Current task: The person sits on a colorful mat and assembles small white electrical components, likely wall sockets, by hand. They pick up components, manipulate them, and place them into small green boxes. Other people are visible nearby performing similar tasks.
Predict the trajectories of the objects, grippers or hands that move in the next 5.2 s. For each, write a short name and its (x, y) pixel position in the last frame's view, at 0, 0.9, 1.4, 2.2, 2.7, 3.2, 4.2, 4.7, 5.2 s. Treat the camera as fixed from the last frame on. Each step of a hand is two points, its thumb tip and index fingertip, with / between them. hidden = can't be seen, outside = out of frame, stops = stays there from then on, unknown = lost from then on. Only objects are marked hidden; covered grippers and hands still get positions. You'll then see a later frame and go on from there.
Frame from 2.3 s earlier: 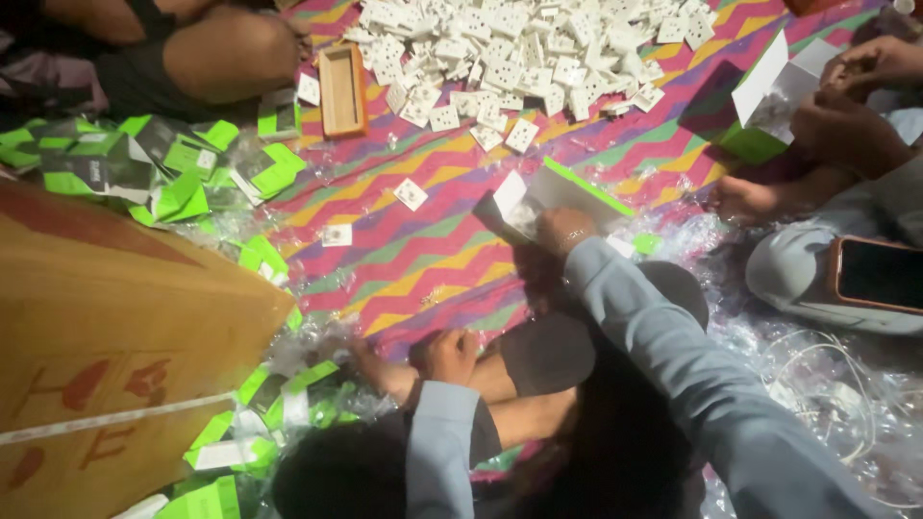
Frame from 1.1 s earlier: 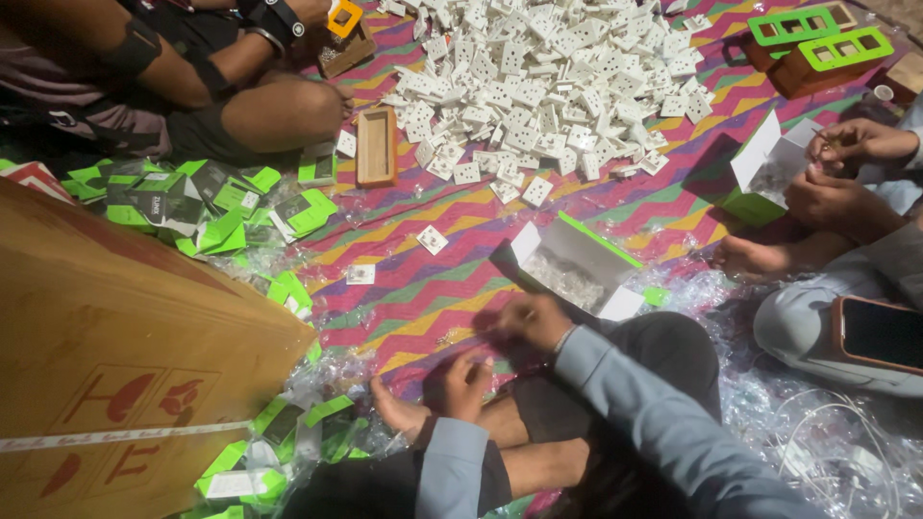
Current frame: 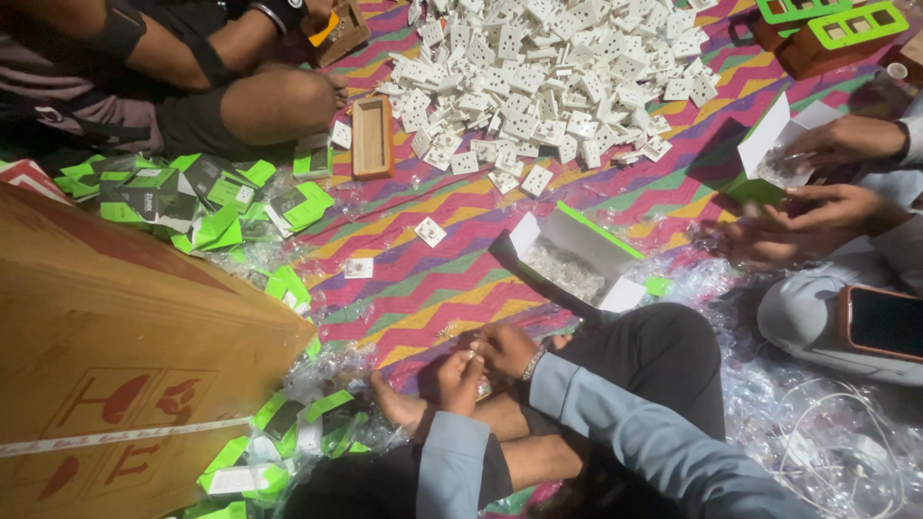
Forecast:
thin metal screwdriver: (477, 342) (473, 360) (471, 348) (468, 344) hidden hidden hidden hidden hidden
left hand: (479, 353)/(479, 349) (467, 356)/(466, 353) (469, 353)/(454, 344) (465, 357)/(464, 360) (470, 361)/(468, 366) (438, 344)/(435, 342) (435, 331)/(431, 334) (427, 326)/(424, 321) (444, 337)/(441, 341)
right hand: (474, 343)/(481, 347) (478, 367)/(473, 359) (463, 360)/(463, 351) (465, 344)/(464, 337) (469, 334)/(470, 332) (487, 368)/(475, 359) (488, 376)/(479, 362) (488, 376)/(480, 359) (496, 384)/(484, 376)

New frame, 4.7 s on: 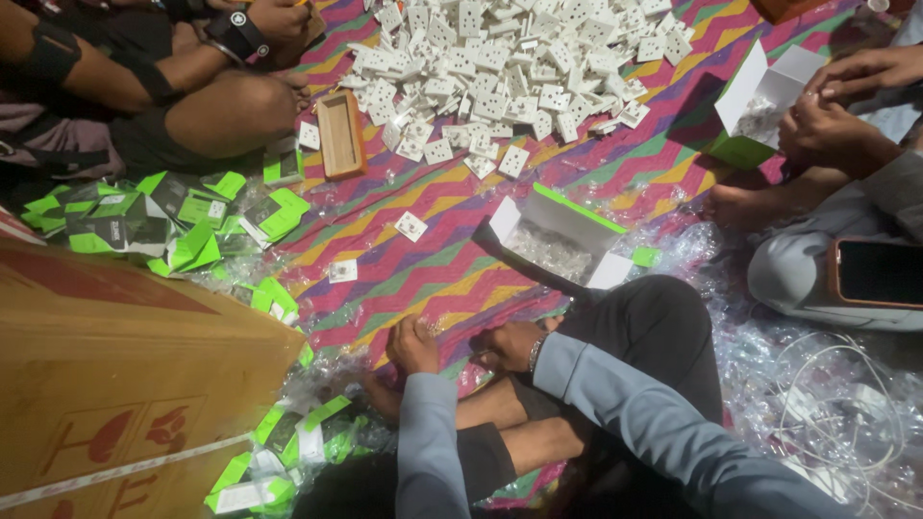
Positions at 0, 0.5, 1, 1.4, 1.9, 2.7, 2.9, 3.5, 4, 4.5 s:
thin metal screwdriver: hidden hidden hidden hidden hidden (493, 331) (489, 331) (490, 332) (490, 316) (476, 350)
small metal socket terminals: hidden hidden hidden hidden (528, 284) (493, 351) (488, 350) (486, 341) (487, 350) (473, 354)
left hand: (420, 320)/(417, 315) (438, 329)/(436, 332) (505, 364)/(502, 364) (492, 357)/(487, 353) (498, 349)/(491, 337) (487, 346)/(490, 341) (480, 344)/(486, 346) (485, 346)/(486, 342) (487, 350)/(488, 348) (468, 344)/(474, 344)
right hand: (485, 362)/(475, 347) (494, 370)/(481, 363) (539, 263)/(534, 252) (560, 247)/(560, 233) (536, 274)/(533, 266) (498, 346)/(494, 343) (500, 344)/(493, 341) (492, 348)/(493, 346) (497, 333)/(494, 324) (494, 357)/(483, 348)

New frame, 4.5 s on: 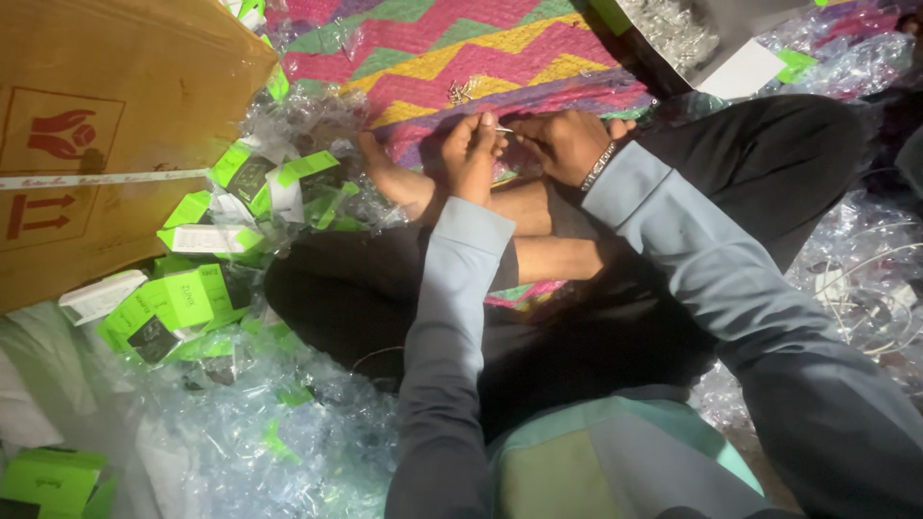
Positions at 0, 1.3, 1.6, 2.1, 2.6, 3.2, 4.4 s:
thin metal screwdriver: (503, 130) (511, 112) (511, 107) (507, 115) (502, 122) stops
small metal socket terminals: (492, 133) (511, 137) (510, 137) hidden hidden hidden hidden
left hand: (489, 119)/(495, 121) (510, 134)/(506, 121) (511, 132)/(518, 130) (516, 153)/(520, 149) (452, 97)/(445, 93) (437, 95)/(436, 84) (441, 102)/(436, 99)
right hand: (523, 144)/(513, 129) (512, 125)/(516, 133) (512, 119)/(518, 127) (559, 42)/(562, 57) (503, 132)/(510, 124) (501, 138)/(509, 129) (498, 138)/(504, 132)

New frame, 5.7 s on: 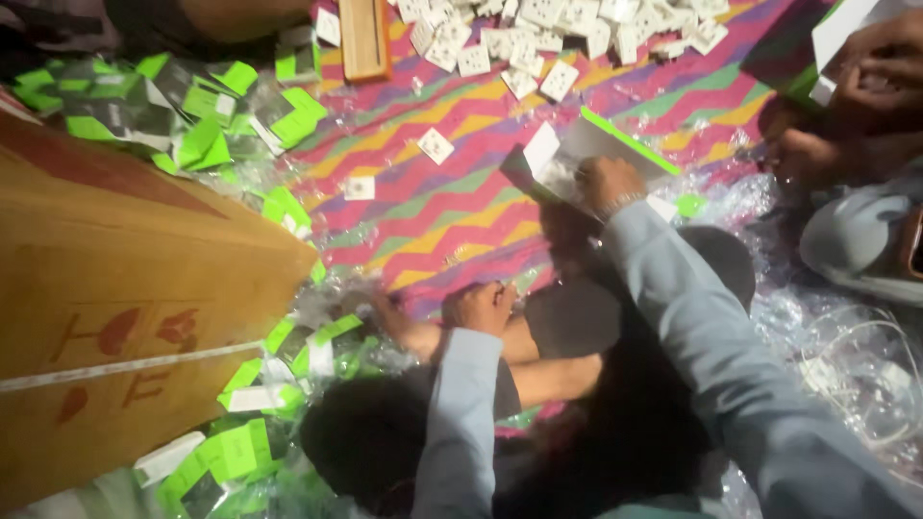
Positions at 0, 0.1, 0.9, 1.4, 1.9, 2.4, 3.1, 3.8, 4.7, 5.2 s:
left hand: (515, 284)/(504, 291) (511, 278)/(502, 281) (483, 257)/(489, 256) (467, 259)/(474, 261) (466, 268)/(462, 267) (454, 273)/(451, 274) (455, 275)/(455, 270) (466, 277)/(466, 274) (467, 274)/(470, 273) (476, 276)/(478, 272)
right hand: (578, 181)/(581, 176) (581, 177)/(586, 174) (488, 247)/(488, 249) (489, 295)/(489, 285) (478, 290)/(477, 283) (472, 291)/(470, 281) (476, 292)/(468, 276) (481, 291)/(478, 282) (469, 274)/(462, 270) (477, 272)/(464, 261)

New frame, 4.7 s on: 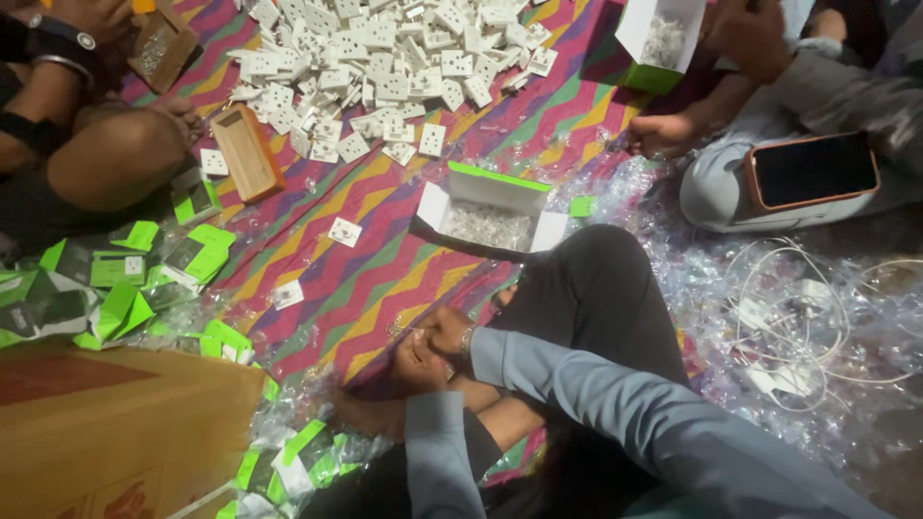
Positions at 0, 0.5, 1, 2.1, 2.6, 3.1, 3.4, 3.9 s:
thin metal screwdriver: hidden (423, 326) (428, 321) (429, 321) (433, 325) (438, 329) (440, 310) hidden
left hand: (418, 334)/(422, 331) (427, 332)/(428, 328) (432, 337)/(431, 333) (441, 330)/(446, 340) (481, 361)/(484, 357) (449, 336)/(455, 337) stops
right hand: (421, 333)/(414, 331) (427, 328)/(413, 322) (429, 323)/(417, 320) (435, 319)/(438, 319) (440, 262)/(446, 266) (436, 343)/(438, 338) (441, 320)/(450, 326) (457, 301)/(465, 295)

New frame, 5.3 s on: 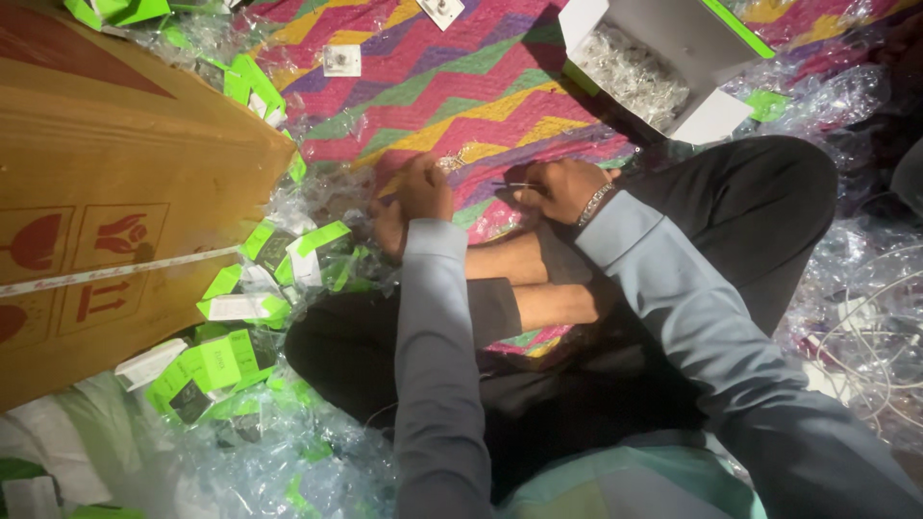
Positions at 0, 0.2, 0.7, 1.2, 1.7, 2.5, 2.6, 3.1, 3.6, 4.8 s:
thin metal screwdriver: (515, 185) (516, 185) (514, 195) hidden hidden (515, 167) (510, 168) (515, 138) (494, 172) hidden
left hand: (435, 171)/(428, 160) (429, 174)/(423, 149) (425, 163)/(426, 151) (526, 216)/(522, 211) (510, 198)/(513, 182) (504, 178)/(510, 168) (506, 180)/(511, 171) (506, 188)/(507, 176) (489, 190)/(499, 191) (482, 177)/(486, 173)
right hand: (521, 197)/(523, 181) (521, 199)/(522, 183) (522, 205)/(518, 188) (602, 87)/(601, 63) (621, 57)/(623, 48) (525, 181)/(519, 172) (516, 192)/(510, 180) (515, 159)/(513, 150) (500, 185)/(497, 178) (504, 201)/(505, 189)

